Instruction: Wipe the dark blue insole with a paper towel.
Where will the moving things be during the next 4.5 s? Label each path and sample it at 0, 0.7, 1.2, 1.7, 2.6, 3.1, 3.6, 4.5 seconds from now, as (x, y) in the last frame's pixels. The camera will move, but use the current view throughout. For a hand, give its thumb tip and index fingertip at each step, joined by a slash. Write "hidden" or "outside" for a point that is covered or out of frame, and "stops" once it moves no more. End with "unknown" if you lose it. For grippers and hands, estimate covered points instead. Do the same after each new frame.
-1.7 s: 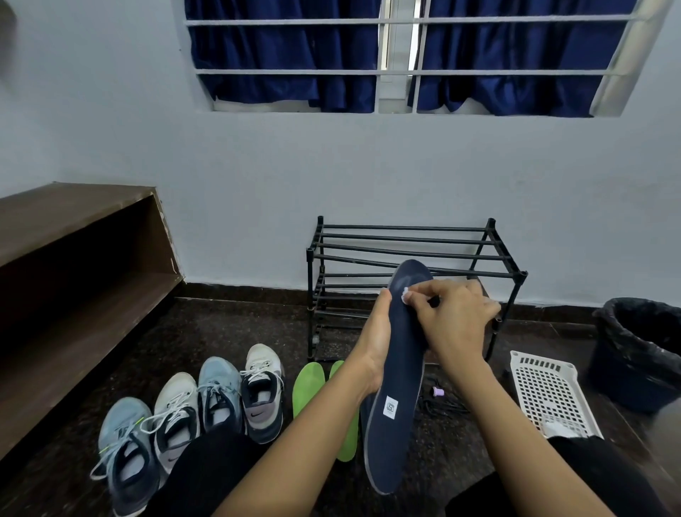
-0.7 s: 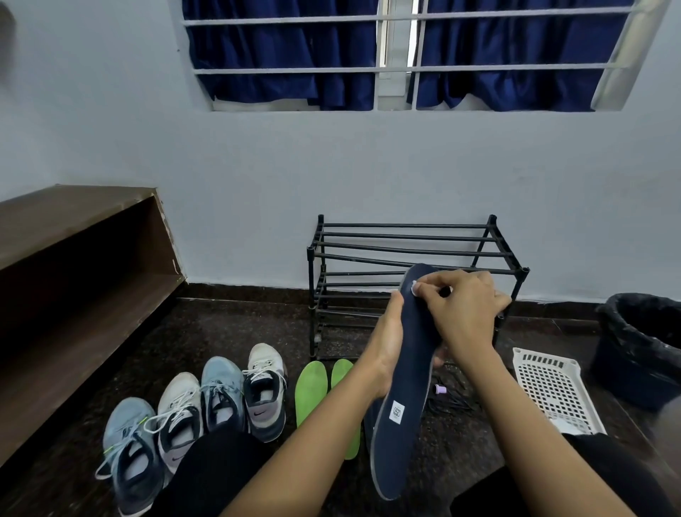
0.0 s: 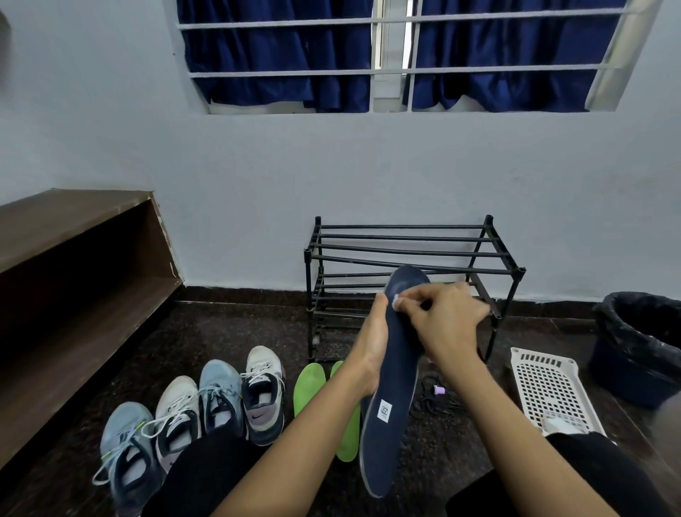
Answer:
small white paper towel wad: (397, 303) (380, 314) (391, 302) (407, 295) (396, 301) (386, 307) (386, 306) (410, 282)
left hand: (383, 293)/(422, 313) (373, 291)/(413, 312) (382, 298)/(421, 318) (392, 300)/(427, 326) (385, 296)/(419, 318) (378, 292)/(417, 311) (382, 292)/(418, 313) (389, 293)/(424, 311)
right hand: (398, 292)/(399, 293) (381, 306)/(378, 306) (396, 290)/(392, 290) (411, 284)/(409, 282) (401, 288)/(398, 289) (387, 297)/(384, 297) (390, 298)/(386, 302) (414, 274)/(410, 278)

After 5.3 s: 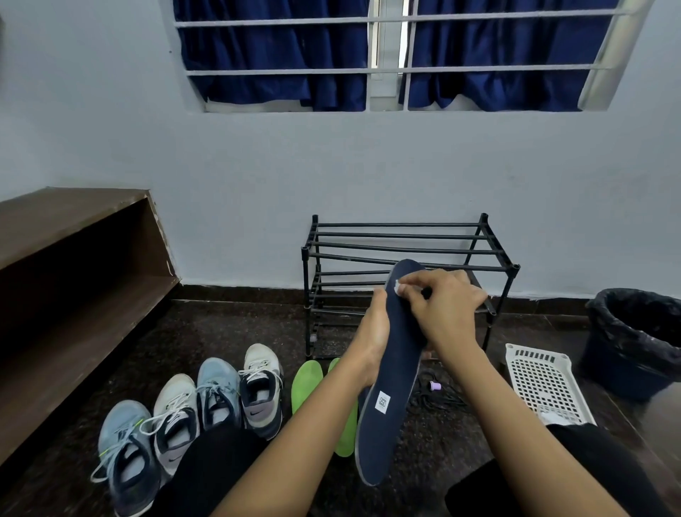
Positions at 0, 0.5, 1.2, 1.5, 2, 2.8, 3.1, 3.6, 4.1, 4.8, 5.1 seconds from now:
dark blue insole: (397, 370) (393, 368) (390, 362) (378, 356) (384, 349) (382, 348) (381, 348) (390, 353) (392, 354) (396, 355) (383, 349)
small white paper towel wad: (398, 287) (394, 287) (398, 292) (371, 328) (384, 302) (392, 310) (403, 295) (408, 289) (404, 290) (409, 287) (392, 319)
left hand: (387, 289)/(419, 309) (375, 283)/(409, 304) (368, 281)/(397, 299) (358, 280)/(393, 299) (363, 266)/(409, 293) (380, 273)/(399, 291) (381, 276)/(400, 293) (394, 279)/(410, 297) (394, 282)/(406, 299) (395, 282)/(412, 301) (382, 279)/(400, 297)
right hand: (398, 280)/(396, 278) (396, 278)/(397, 278) (401, 281)/(400, 280) (370, 313)/(366, 306) (386, 292)/(384, 290) (396, 295)/(397, 294) (407, 285)/(406, 286) (412, 280)/(412, 281) (408, 280)/(410, 283) (413, 279)/(412, 280) (392, 309)/(392, 317)

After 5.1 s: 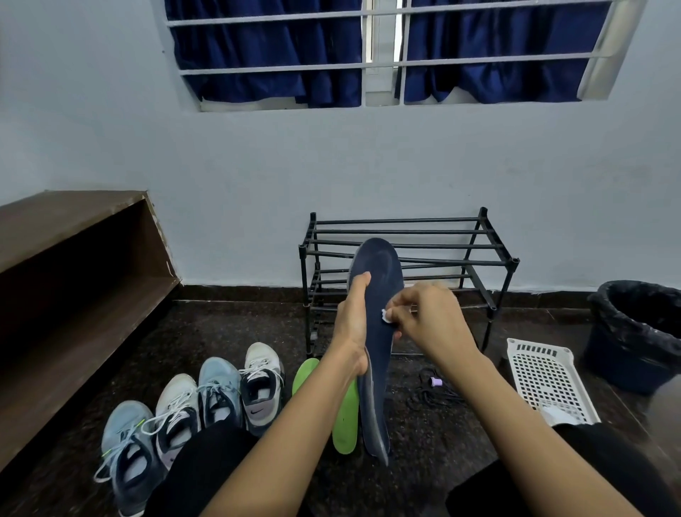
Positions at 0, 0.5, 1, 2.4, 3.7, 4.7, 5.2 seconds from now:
dark blue insole: (379, 346) (387, 356) (387, 351) (382, 360) (402, 362) (393, 378) (387, 373)
small white paper towel wad: (386, 316) (399, 299) (380, 315) (373, 318) (398, 295) (404, 278) (379, 303)
left hand: (376, 276)/(395, 294) (385, 280)/(400, 296) (370, 265)/(402, 295) (361, 278)/(404, 309) (381, 279)/(427, 304) (388, 281)/(423, 311) (372, 277)/(416, 303)
right hand: (386, 306)/(387, 314) (401, 287)/(399, 291) (380, 299)/(380, 298) (375, 308)/(373, 306) (400, 286)/(403, 285) (407, 273)/(409, 274) (381, 293)/(385, 291)

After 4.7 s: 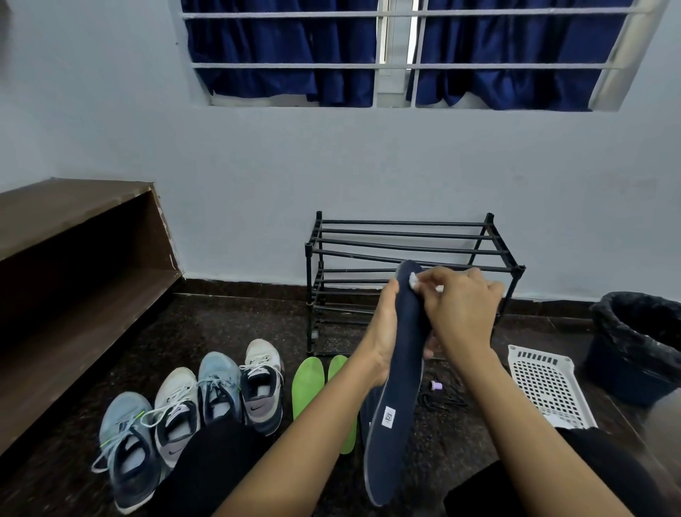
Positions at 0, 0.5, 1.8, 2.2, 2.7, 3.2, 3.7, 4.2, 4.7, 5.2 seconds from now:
small white paper towel wad: (414, 280) (389, 303) (388, 312) (420, 276) (396, 285) (421, 296) (401, 316) (424, 277) (388, 305) (432, 274)
left hand: (399, 282)/(434, 314) (382, 277)/(426, 306) (388, 283)/(427, 313) (413, 283)/(448, 321) (397, 282)/(440, 310) (395, 280)/(439, 316) (390, 282)/(432, 310) (409, 281)/(445, 312) (377, 278)/(423, 304) (409, 282)/(444, 312)
right hand: (418, 275)/(420, 276) (392, 294)/(395, 292) (388, 308)/(392, 307) (425, 269)/(428, 271) (398, 277)/(401, 279) (424, 286)/(427, 291) (406, 304)/(407, 301) (424, 273)/(423, 272) (388, 298)/(387, 292) (439, 266)/(439, 269)

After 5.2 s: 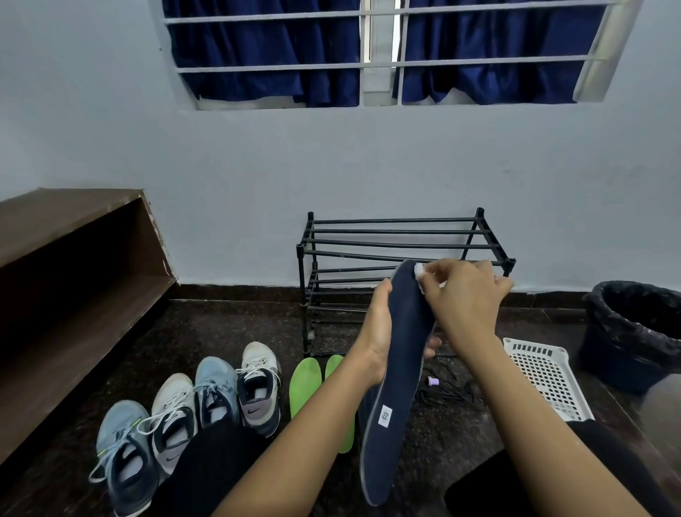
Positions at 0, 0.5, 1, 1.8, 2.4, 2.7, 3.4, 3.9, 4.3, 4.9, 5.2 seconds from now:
dark blue insole: (399, 379) (393, 378) (381, 374) (389, 377) (395, 380) (386, 379) (397, 386) (378, 371) (392, 393) (396, 389) (390, 409)
small white paper towel wad: (419, 271) (413, 281) (369, 301) (396, 281) (402, 281) (391, 286) (413, 269) (369, 331) (407, 302) (420, 324) (398, 382)
left hand: (396, 279)/(431, 307) (385, 279)/(428, 306) (365, 281)/(407, 302) (381, 281)/(417, 303) (396, 278)/(417, 301) (381, 284)/(417, 306) (391, 288)/(431, 313) (360, 282)/(390, 301) (383, 302)/(421, 324) (364, 312)/(387, 322) (359, 336)/(383, 345)
right hand: (425, 262)/(426, 265) (417, 272)/(417, 275) (367, 300)/(367, 291) (397, 273)/(399, 275) (403, 272)/(405, 270) (389, 279)/(390, 278) (416, 259)/(416, 264) (364, 317)/(367, 322) (409, 293)/(411, 292) (421, 331)/(418, 327) (400, 388)/(396, 386)

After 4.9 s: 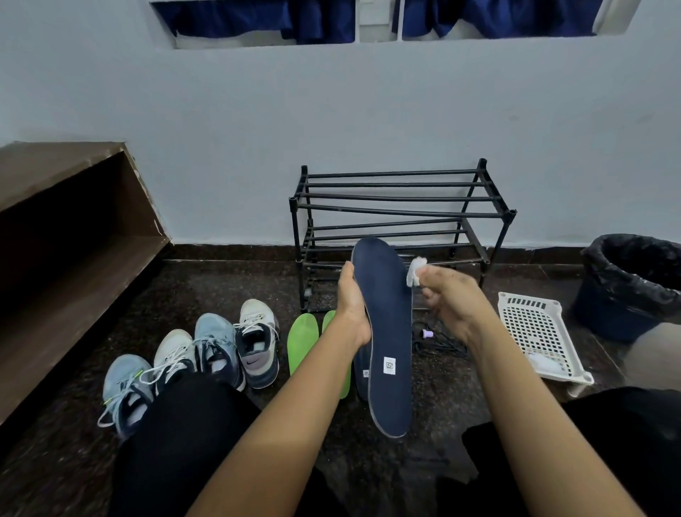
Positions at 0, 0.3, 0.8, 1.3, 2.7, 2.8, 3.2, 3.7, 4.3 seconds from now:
dark blue insole: (389, 336) (384, 355) (403, 371) (412, 387) stops
dark blue insole: (362, 365) (362, 365) (362, 365) (362, 365) (362, 342) (360, 337) (340, 301) (328, 235) (323, 188)
small white paper towel wad: (415, 272) (392, 330) (408, 354) (418, 369) (369, 351) (369, 342) (359, 309) (344, 255) (329, 227)
left hand: (358, 261)/(382, 270) (354, 287)/(378, 295) (361, 339)/(365, 341) (363, 367)/(368, 367) (341, 367)/(346, 369) (342, 359)/(354, 365) (316, 294)/(352, 292) (310, 209)/(347, 214) (297, 174)/(351, 181)
right hand: (417, 279)/(413, 275) (394, 335)/(390, 333) (408, 355)/(406, 356) (417, 371)/(420, 373) (375, 355)/(370, 353) (372, 341)/(369, 342) (357, 304)/(358, 308) (346, 256)/(351, 248) (328, 230)/(326, 222)

